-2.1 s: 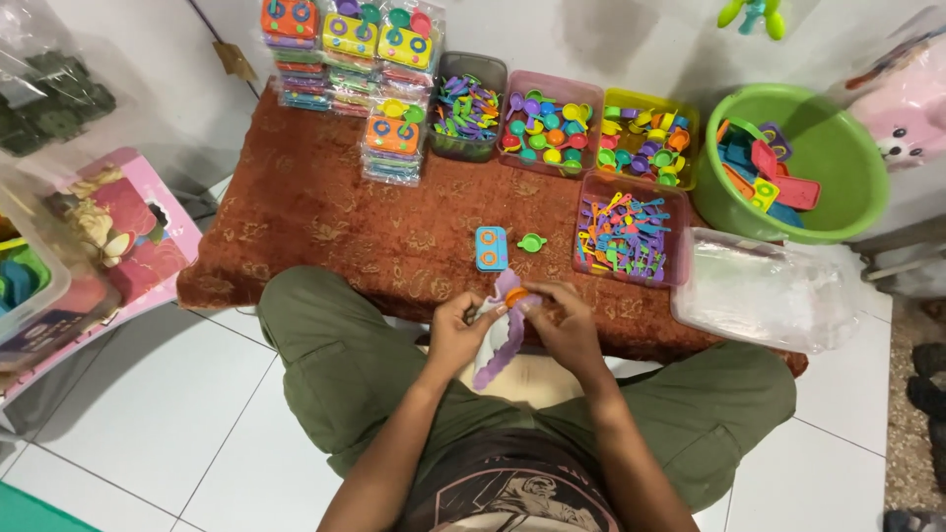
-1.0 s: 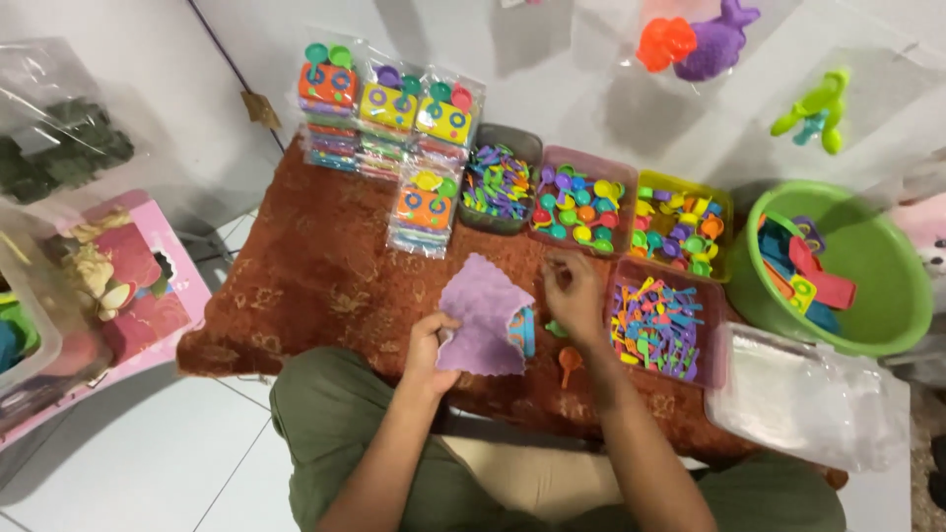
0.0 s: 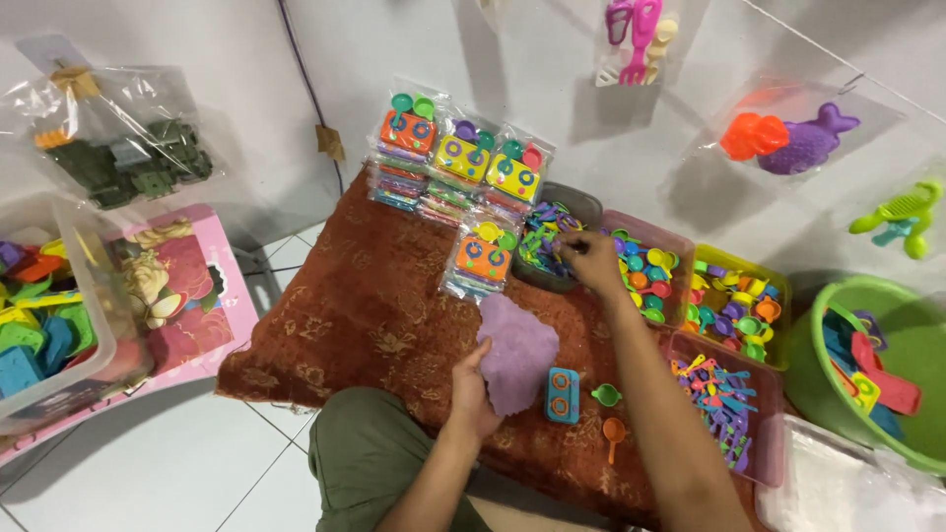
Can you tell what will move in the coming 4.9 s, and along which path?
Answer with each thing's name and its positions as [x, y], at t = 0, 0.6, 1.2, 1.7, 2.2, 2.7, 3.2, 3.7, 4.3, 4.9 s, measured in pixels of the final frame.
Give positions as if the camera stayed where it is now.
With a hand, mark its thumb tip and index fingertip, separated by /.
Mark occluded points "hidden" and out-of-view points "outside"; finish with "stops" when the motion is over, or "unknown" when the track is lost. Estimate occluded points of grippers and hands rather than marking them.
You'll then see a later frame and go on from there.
purple cloth: [516, 352] [561, 390] [597, 470] [600, 516] [598, 507] outside outside [614, 528] stops
small purple toy utensils: [569, 247] hidden hidden hidden hidden hidden hidden hidden outside outside
left hand: [489, 328]/[512, 337] [555, 377]/[567, 380] [582, 468]/[604, 464] [597, 517]/[621, 511] [583, 507]/[603, 489] [609, 518]/[626, 530] [604, 519]/[619, 527] [605, 520]/[619, 518] [602, 520]/[619, 518] [592, 506]/[606, 509]
right hand: [559, 250]/[560, 242] [584, 408]/[573, 405] [624, 510]/[616, 494] outside outside outside outside outside outside outside

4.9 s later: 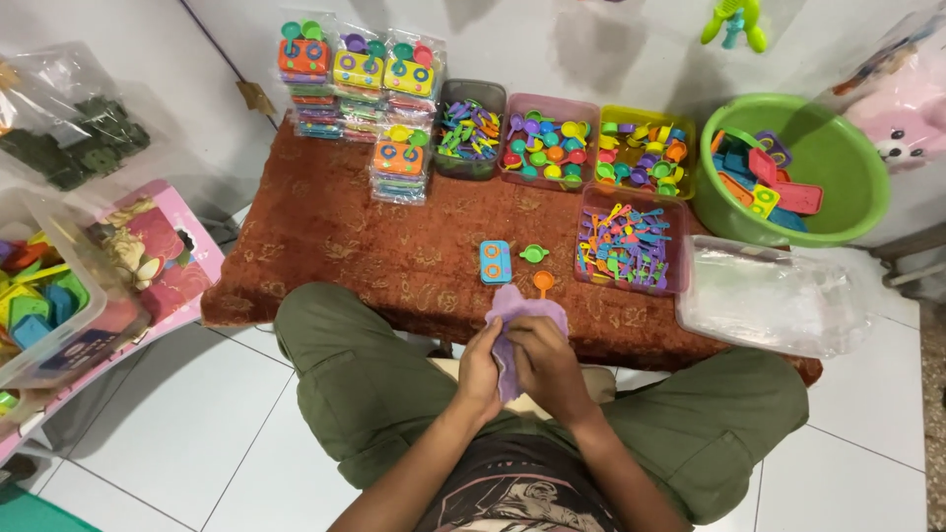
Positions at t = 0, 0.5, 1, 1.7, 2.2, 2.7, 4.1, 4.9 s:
purple cloth: [514, 331] [520, 345] [515, 350] [523, 353] [532, 348] [530, 343] [513, 340] [518, 342]
left hand: [498, 319]/[511, 319] [492, 318]/[504, 327] [506, 320]/[519, 333] [508, 327]/[523, 335] [509, 315]/[520, 331] [507, 314]/[520, 329] [505, 320]/[518, 341] [505, 330]/[513, 337]
right hand: [518, 342]/[505, 341] [535, 328]/[541, 331] [523, 338]/[517, 332] [543, 381]/[533, 353] unknown

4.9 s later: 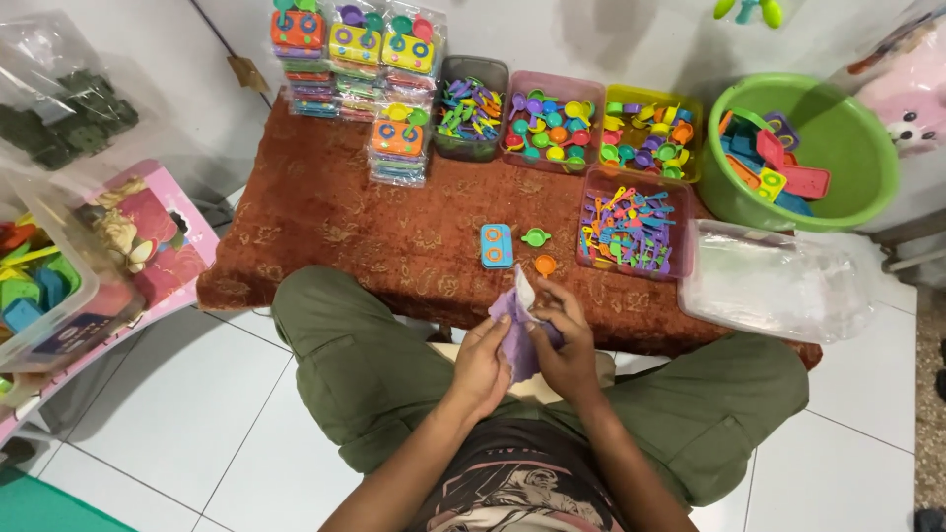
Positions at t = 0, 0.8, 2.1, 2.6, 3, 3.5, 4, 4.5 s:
left hand: [506, 316]/[514, 323] [514, 316]/[524, 314] [508, 318]/[515, 318] [506, 315]/[508, 312] [503, 315]/[507, 313] [496, 316]/[504, 321] [492, 318]/[492, 339] [489, 317]/[486, 335]
right hand: [525, 324]/[523, 318] [531, 322]/[526, 321] [524, 318]/[521, 311] [522, 327]/[514, 321] [550, 310]/[546, 296] [522, 333]/[505, 327] [530, 327]/[515, 323] [514, 324]/[505, 321]

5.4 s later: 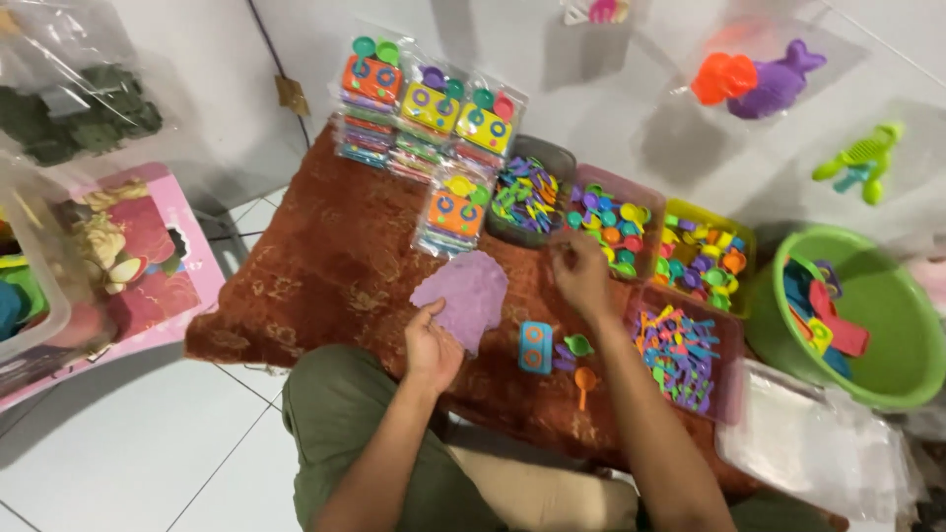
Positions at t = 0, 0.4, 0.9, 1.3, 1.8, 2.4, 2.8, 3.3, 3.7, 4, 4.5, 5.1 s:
purple cloth: [464, 297] [463, 292] [469, 297] [473, 299] [478, 298] [542, 410] [566, 482] [563, 492] [561, 480] stops
small yellow toy utensil: hidden hidden hidden [516, 193] [491, 299] [560, 407] [567, 485] [587, 507] [571, 512] [575, 515] [580, 513] [579, 521]
left hand: [443, 290]/[454, 284] [439, 277]/[447, 285] [446, 287]/[455, 290] [451, 280]/[466, 281] [472, 293]/[495, 293] [531, 404]/[544, 412] [554, 466]/[560, 487] [550, 483]/[553, 503] [539, 476]/[546, 498] stops
right hand: [555, 253]/[548, 244] [511, 212]/[506, 207] [498, 223]/[501, 207] [519, 205]/[518, 200] [494, 309]/[492, 306] [561, 426]/[555, 415] [577, 502]/[567, 490] [588, 524]/[580, 512] outside/[567, 527] outside/[572, 531] [583, 530]/[574, 517] [589, 528]/[582, 520]

